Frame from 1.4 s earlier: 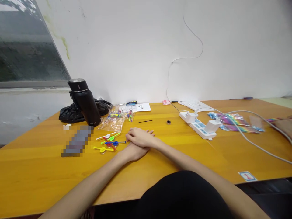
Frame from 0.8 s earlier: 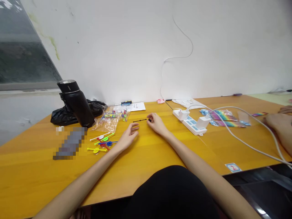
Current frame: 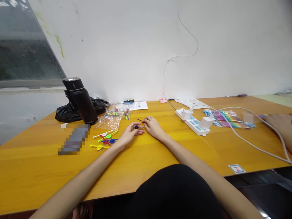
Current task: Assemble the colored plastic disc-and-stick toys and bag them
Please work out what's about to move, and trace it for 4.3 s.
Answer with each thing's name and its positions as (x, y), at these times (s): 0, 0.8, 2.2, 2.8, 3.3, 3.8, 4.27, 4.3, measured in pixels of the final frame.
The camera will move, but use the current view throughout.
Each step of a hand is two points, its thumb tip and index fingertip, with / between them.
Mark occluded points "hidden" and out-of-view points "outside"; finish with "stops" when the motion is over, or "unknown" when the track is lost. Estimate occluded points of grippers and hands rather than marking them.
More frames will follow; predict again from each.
black plastic stick: (141, 121) (142, 117) (137, 118) (135, 123) stops
right hand: (144, 123)/(141, 122) (144, 119)/(144, 119) (141, 119)/(140, 118) (138, 124)/(139, 124) stops

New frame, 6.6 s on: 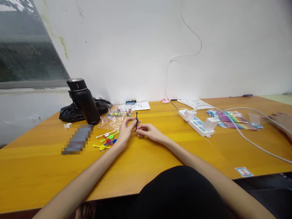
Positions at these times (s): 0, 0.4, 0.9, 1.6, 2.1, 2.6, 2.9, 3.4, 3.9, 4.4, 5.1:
black plastic disc: (137, 121) (145, 110) (141, 116) (122, 141) stops
black plastic stick: (136, 120) (145, 110) (141, 117) (119, 141) (126, 141) stops
clear plastic bag: (111, 122) (111, 122) (111, 122) (111, 122) (111, 122) (111, 122) (111, 122) (110, 122) (124, 117) (136, 121) (137, 117)
left hand: (137, 120)/(135, 120) (141, 127)/(142, 125) (150, 152)/(155, 156) (153, 160)/(162, 164) (153, 150)/(158, 153) (151, 144)/(156, 148) (152, 145)/(156, 149) (127, 126)/(126, 125) (131, 118)/(133, 108) (138, 123)/(143, 113) (133, 118)/(128, 106)
right hand: (137, 130)/(137, 132) (144, 120)/(144, 121) (140, 124)/(140, 126) (132, 141)/(133, 145) (146, 122)/(147, 128) (149, 124)/(149, 125) (150, 124)/(148, 124) (150, 125)/(148, 125) (146, 123)/(144, 124) (140, 125)/(137, 123) (150, 111)/(150, 111)

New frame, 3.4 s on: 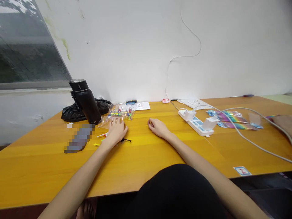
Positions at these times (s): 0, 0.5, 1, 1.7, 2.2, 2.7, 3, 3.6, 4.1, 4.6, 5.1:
clear plastic bag: (111, 122) (125, 117) (136, 121) (137, 116) (139, 119) (141, 121) (142, 122) (143, 122) (144, 124) (133, 120) (132, 121)
left hand: (128, 126)/(127, 125) (131, 118)/(134, 108) (139, 123)/(143, 113) (133, 118)/(128, 106) (132, 115)/(130, 107) (133, 116)/(133, 110) (131, 115)/(133, 110) (133, 117)/(134, 111) (144, 136)/(149, 116) (135, 127)/(137, 111) (137, 129)/(138, 115)
right hand: (150, 125)/(149, 125) (146, 123)/(144, 124) (140, 125)/(137, 123) (150, 111)/(150, 111) (148, 114)/(139, 111) (150, 113)/(141, 111) (150, 114)/(141, 113) (152, 112)/(142, 113) (148, 115)/(139, 119) (150, 112)/(138, 117) (147, 119)/(137, 119)

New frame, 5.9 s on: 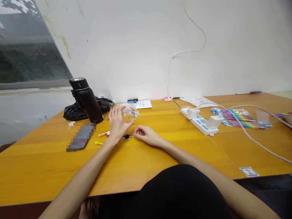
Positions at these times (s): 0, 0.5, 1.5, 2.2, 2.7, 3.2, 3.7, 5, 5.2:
black plastic disc: (127, 136) (150, 108) hidden hidden hidden hidden hidden hidden hidden
black plastic stick: (128, 136) (149, 108) hidden hidden hidden hidden hidden hidden hidden
clear plastic bag: (126, 113) (128, 115) (125, 111) (127, 112) (134, 117) (135, 119) (135, 120) (125, 110) (125, 110)
blue disc-and-stick toy: (117, 141) (117, 141) (117, 141) (126, 134) (148, 111) (139, 120) (131, 125) (122, 117) (122, 118)
left hand: (132, 119)/(127, 107) (133, 120)/(128, 109) (130, 115)/(124, 107) (133, 117)/(128, 108) (138, 121)/(133, 110) (139, 123)/(136, 112) (138, 122)/(135, 111) (132, 114)/(125, 107) (132, 115)/(125, 107)
right hand: (134, 134)/(135, 135) (159, 104)/(159, 106) (139, 130)/(134, 129) (137, 135)/(133, 136) (156, 110)/(155, 110) (149, 117)/(147, 117) (147, 120)/(142, 119) (125, 154)/(115, 147) (125, 154)/(114, 148)

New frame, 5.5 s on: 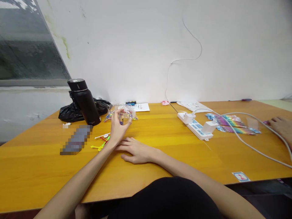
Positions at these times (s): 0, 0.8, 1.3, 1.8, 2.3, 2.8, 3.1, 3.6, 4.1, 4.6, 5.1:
black plastic stick: hidden hidden hidden hidden (129, 128) (133, 142) (134, 145) (137, 145) (138, 143) (130, 129) (132, 130)
clear plastic bag: (124, 114) (125, 115) (125, 114) (120, 114) (123, 117) (136, 127) (137, 129) (138, 128) (138, 125) (123, 113) (126, 113)
blue disc-and-stick toy: (121, 122) (122, 122) (122, 122) (119, 119) (122, 120) (131, 130) (133, 132) (133, 131) (137, 130) (124, 119) (127, 119)
red disc-and-stick toy: hidden hidden hidden (124, 132) (144, 123) (146, 113) (137, 130) (136, 133) (140, 133) (127, 121) (130, 122)
left hand: (131, 118)/(124, 110) (132, 119)/(126, 110) (131, 118)/(125, 110) (126, 114)/(117, 107) (129, 115)/(121, 108) (142, 129)/(138, 117) (145, 132)/(142, 118) (144, 132)/(138, 115) (144, 136)/(139, 117) (135, 120)/(122, 108) (137, 121)/(125, 107)
right hand: (122, 158)/(112, 151) (123, 157)/(112, 153) (122, 156)/(111, 152) (135, 128)/(130, 128) (147, 117)/(147, 115) (156, 111)/(155, 109) (143, 121)/(142, 121) (142, 121)/(141, 124) (149, 117)/(147, 116) (122, 163)/(114, 157) (120, 163)/(112, 154)

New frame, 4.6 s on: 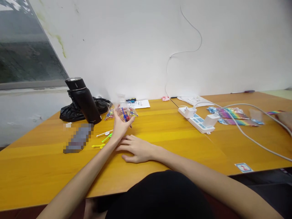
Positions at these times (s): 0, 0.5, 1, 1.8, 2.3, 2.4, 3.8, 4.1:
clear plastic bag: (123, 110) (127, 110) (123, 107) (139, 118) (141, 120) (141, 120) (145, 118) (144, 118)
blue disc-and-stick toy: (125, 116) (127, 116) (124, 113) (134, 123) (135, 125) (135, 125) (138, 124) (137, 123)
red disc-and-stick toy: (128, 118) (131, 118) (128, 117) (136, 127) (137, 129) (137, 129) (141, 127) (140, 126)
yellow disc-and-stick toy: (101, 146) (101, 146) (101, 146) (154, 111) (151, 114) (147, 118) (141, 130) (138, 129)
green disc-and-stick toy: (109, 136) (109, 136) (109, 136) (109, 136) (109, 136) (109, 136) (109, 136) (116, 130)
left hand: (135, 116)/(122, 105) (138, 117)/(125, 104) (136, 115)/(122, 102) (139, 129)/(138, 111) (138, 131)/(139, 114) (138, 131)/(140, 114) (145, 130)/(141, 110) (144, 129)/(139, 109)
right hand: (124, 158)/(116, 153) (122, 159)/(114, 151) (116, 152)/(114, 153) (160, 107)/(159, 111) (157, 108)/(155, 114) (152, 112)/(150, 119) (132, 122)/(129, 114) (129, 118)/(129, 112)

